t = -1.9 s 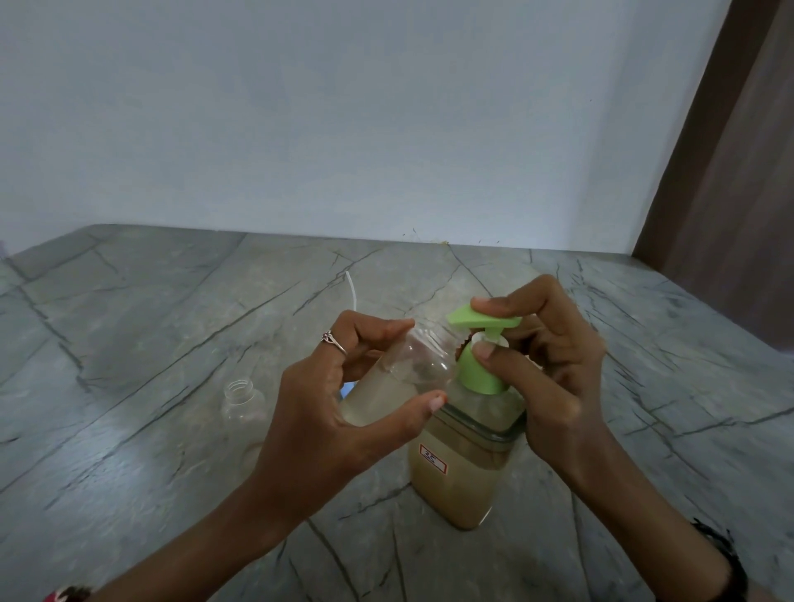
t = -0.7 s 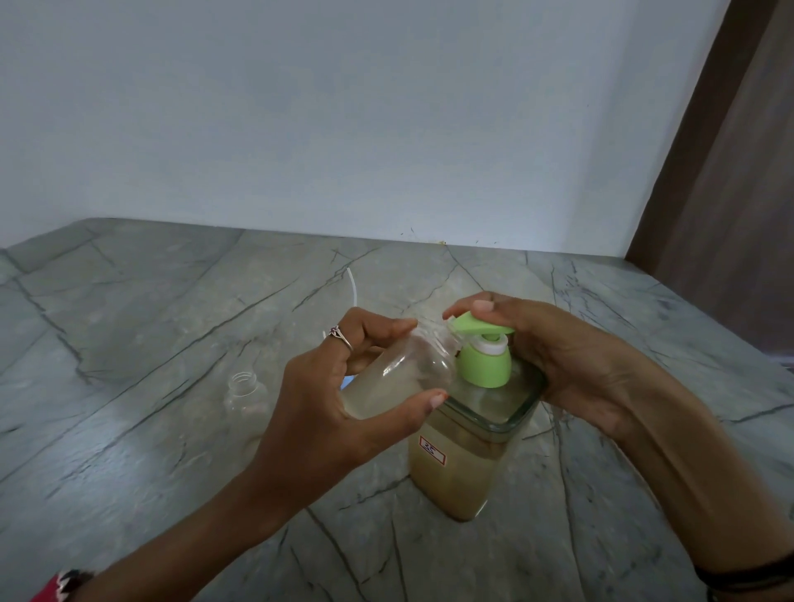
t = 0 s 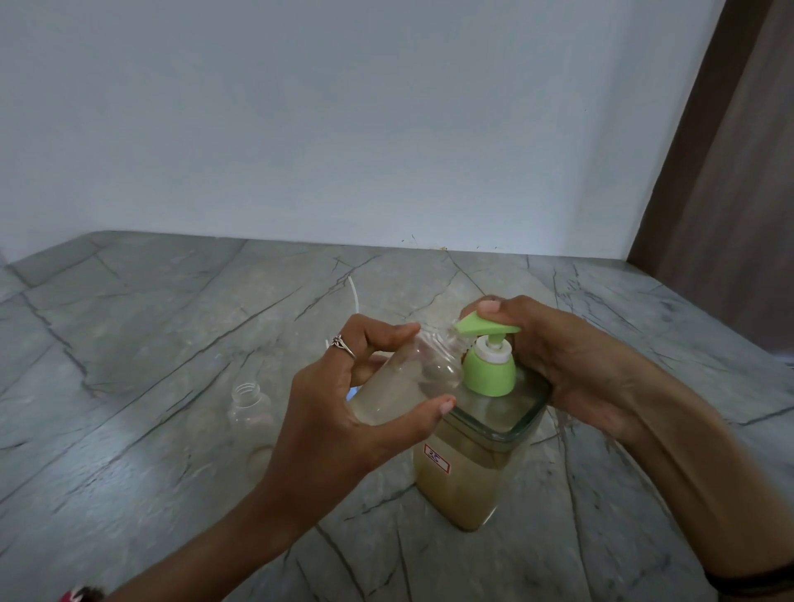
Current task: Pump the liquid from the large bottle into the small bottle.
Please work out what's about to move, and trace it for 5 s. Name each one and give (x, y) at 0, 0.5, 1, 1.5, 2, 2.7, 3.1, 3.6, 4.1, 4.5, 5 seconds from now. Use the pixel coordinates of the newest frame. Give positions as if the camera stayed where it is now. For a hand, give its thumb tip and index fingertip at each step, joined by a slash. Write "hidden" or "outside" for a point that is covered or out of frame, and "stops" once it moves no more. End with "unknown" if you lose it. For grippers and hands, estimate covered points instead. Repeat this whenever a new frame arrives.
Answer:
right hand: (484, 318)/(451, 345) (492, 304)/(441, 350) (467, 323)/(453, 327) (498, 302)/(471, 318) (500, 305)/(482, 340) (508, 324)/(472, 308) (496, 334)/(477, 308) (490, 328)/(476, 302) (501, 316)/(489, 338) (498, 323)/(474, 309) (516, 326)/(478, 300)

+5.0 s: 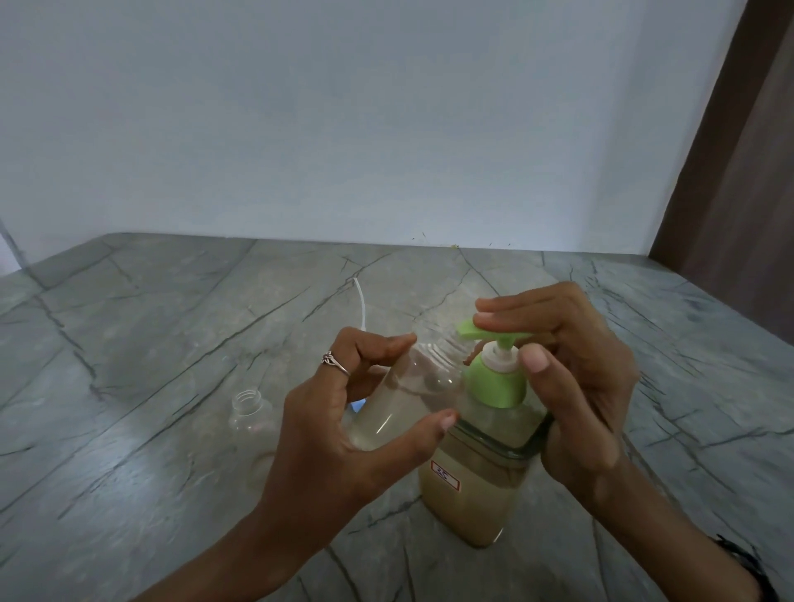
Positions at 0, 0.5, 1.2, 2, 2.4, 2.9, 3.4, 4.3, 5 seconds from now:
large bottle with green pump: (481, 460) (480, 462) (481, 462) (481, 464) (482, 464) (479, 462) (478, 465) (469, 455) (481, 430)
small clear bottle: (407, 396) (405, 400) (405, 403) (406, 405) (408, 403) (411, 403) (409, 405) (397, 399) (391, 389)
left hand: (466, 423)/(420, 344) (458, 424)/(422, 347) (459, 422)/(423, 349) (461, 426)/(425, 352) (462, 425)/(426, 350) (462, 422)/(426, 350) (459, 423)/(424, 354) (452, 419)/(407, 341) (447, 403)/(387, 339)
right hand: (527, 330)/(485, 302) (517, 333)/(480, 305) (514, 327)/(486, 321) (513, 319)/(491, 337) (518, 327)/(482, 311) (523, 326)/(484, 310) (512, 314)/(492, 336) (501, 327)/(478, 297) (455, 329)/(487, 285)

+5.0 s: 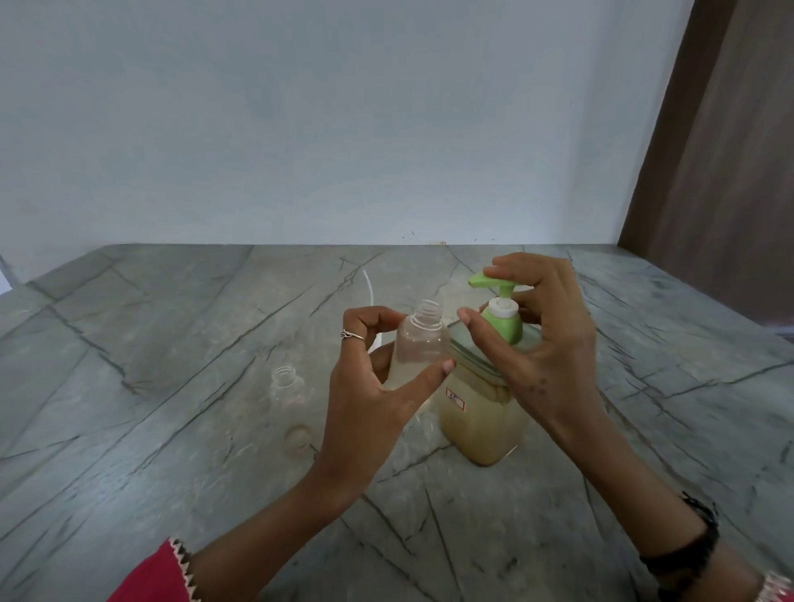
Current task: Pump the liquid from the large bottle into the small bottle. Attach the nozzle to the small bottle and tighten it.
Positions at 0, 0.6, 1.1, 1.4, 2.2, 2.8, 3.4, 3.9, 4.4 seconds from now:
large bottle with green pump: (489, 389) (501, 377) stops
small clear bottle: (418, 355) (406, 371) (396, 382) (395, 381) (396, 378) (398, 384) stops
white spray nozzle with tube: (375, 338) (375, 338) (375, 338) (375, 338) (369, 290) (411, 263) (410, 250) (396, 291) (391, 328)
left hand: (464, 364)/(413, 315) (444, 374)/(392, 343) (435, 378)/(392, 345) (432, 384)/(388, 342) (425, 382)/(387, 351) (423, 391)/(399, 362) (419, 396)/(402, 361) (418, 382)/(403, 363) (417, 399)/(402, 361)
right hand: (466, 305)/(490, 268) (488, 288)/(509, 259) (394, 308)/(378, 301) (377, 321)/(393, 286) (372, 302)/(363, 290) (409, 252)/(409, 253) (412, 271)/(401, 241) (398, 308)/(385, 268) (398, 339)/(383, 283)

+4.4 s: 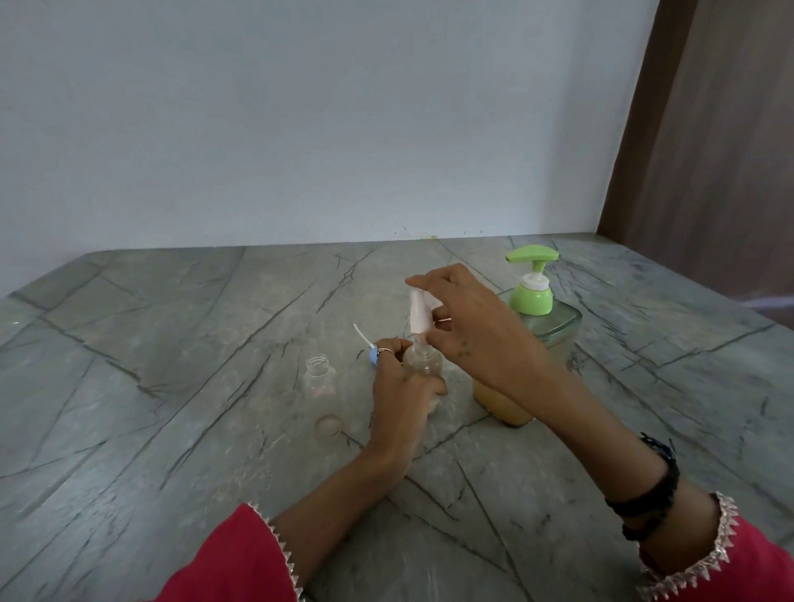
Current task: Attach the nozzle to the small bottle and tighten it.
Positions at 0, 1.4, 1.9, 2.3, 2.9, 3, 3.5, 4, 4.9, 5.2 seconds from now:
left hand: (440, 382)/(422, 347) (441, 377)/(423, 348) (444, 380)/(425, 347) (439, 376)/(430, 354) (446, 378)/(435, 351) (439, 373)/(433, 360) (447, 381)/(440, 358) (442, 373)/(433, 357) (444, 372)/(438, 353) (445, 370)/(446, 354)
right hand: (422, 325)/(404, 273) (431, 334)/(403, 309) (414, 331)/(397, 297) (414, 332)/(412, 311) (423, 327)/(396, 306) (412, 325)/(408, 305) (427, 329)/(398, 302) (421, 340)/(403, 280) (415, 332)/(416, 280) (401, 350)/(420, 293)

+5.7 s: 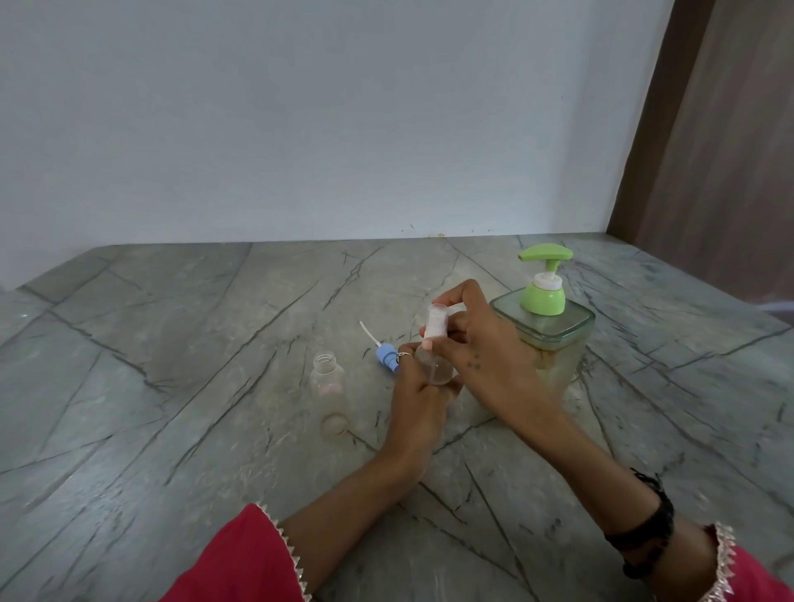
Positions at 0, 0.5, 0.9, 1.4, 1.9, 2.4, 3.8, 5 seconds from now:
small clear bottle: (435, 366) (438, 364) (432, 365) (430, 361) (428, 361) (419, 352) (425, 328) (425, 328)
white spray nozzle with tube: (437, 321) (435, 321) (431, 321) (430, 319) (428, 319) (420, 309) (426, 284) (426, 284)
left hand: (449, 380)/(450, 349) (457, 370)/(443, 341) (443, 361)/(447, 349) (443, 355)/(445, 345) (443, 363)/(439, 347) (432, 359)/(422, 338) (412, 364)/(420, 328) (410, 310)/(430, 302)
right hand: (429, 338)/(436, 308) (422, 337)/(425, 337) (418, 334)/(416, 332) (419, 329)/(422, 303) (419, 358)/(422, 324) (414, 355)/(428, 307) (435, 376)/(417, 330) (360, 391)/(355, 381)

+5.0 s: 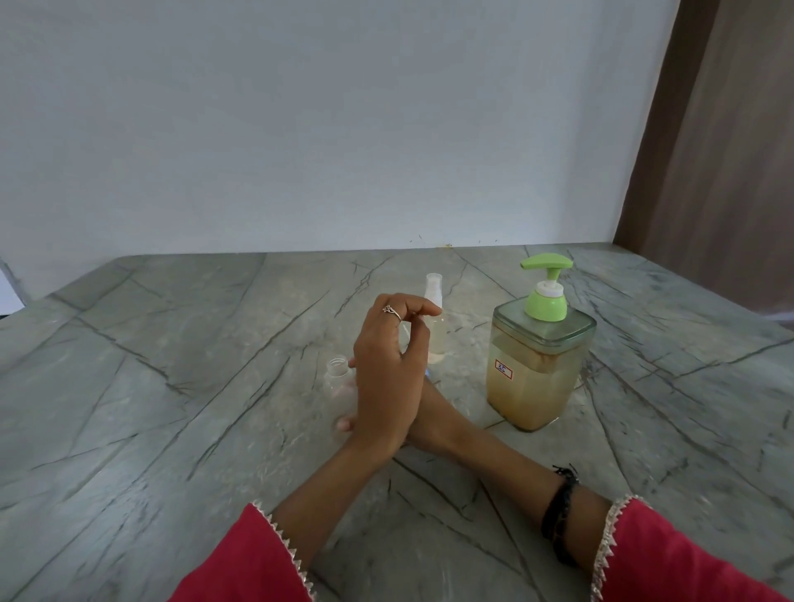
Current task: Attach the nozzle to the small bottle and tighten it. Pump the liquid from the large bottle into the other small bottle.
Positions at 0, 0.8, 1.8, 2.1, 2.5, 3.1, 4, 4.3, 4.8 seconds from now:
large bottle with green pump: (540, 359) (540, 359) (540, 359) (540, 359) (534, 358) (531, 359) (524, 362) stops
small clear bottle with red label: (341, 393) (407, 334) (417, 341) (440, 356) (459, 356) (481, 328) (475, 308) (468, 294) (475, 291)
left hand: (418, 316)/(437, 308) (400, 304)/(391, 300) (416, 334)/(421, 311) (446, 353)/(448, 329) (463, 352)/(464, 324) (493, 324)/(490, 296) (486, 307)/(483, 266) (481, 299)/(488, 263) (491, 295)/(499, 259)
right hand: (370, 395)/(365, 385) (392, 346)/(408, 320) (427, 348)/(434, 328) (490, 335)/(483, 333) (536, 286)/(554, 252) (530, 281)/(535, 254) (529, 282)/(526, 255) (526, 281)/(525, 257) (527, 272)/(524, 258)

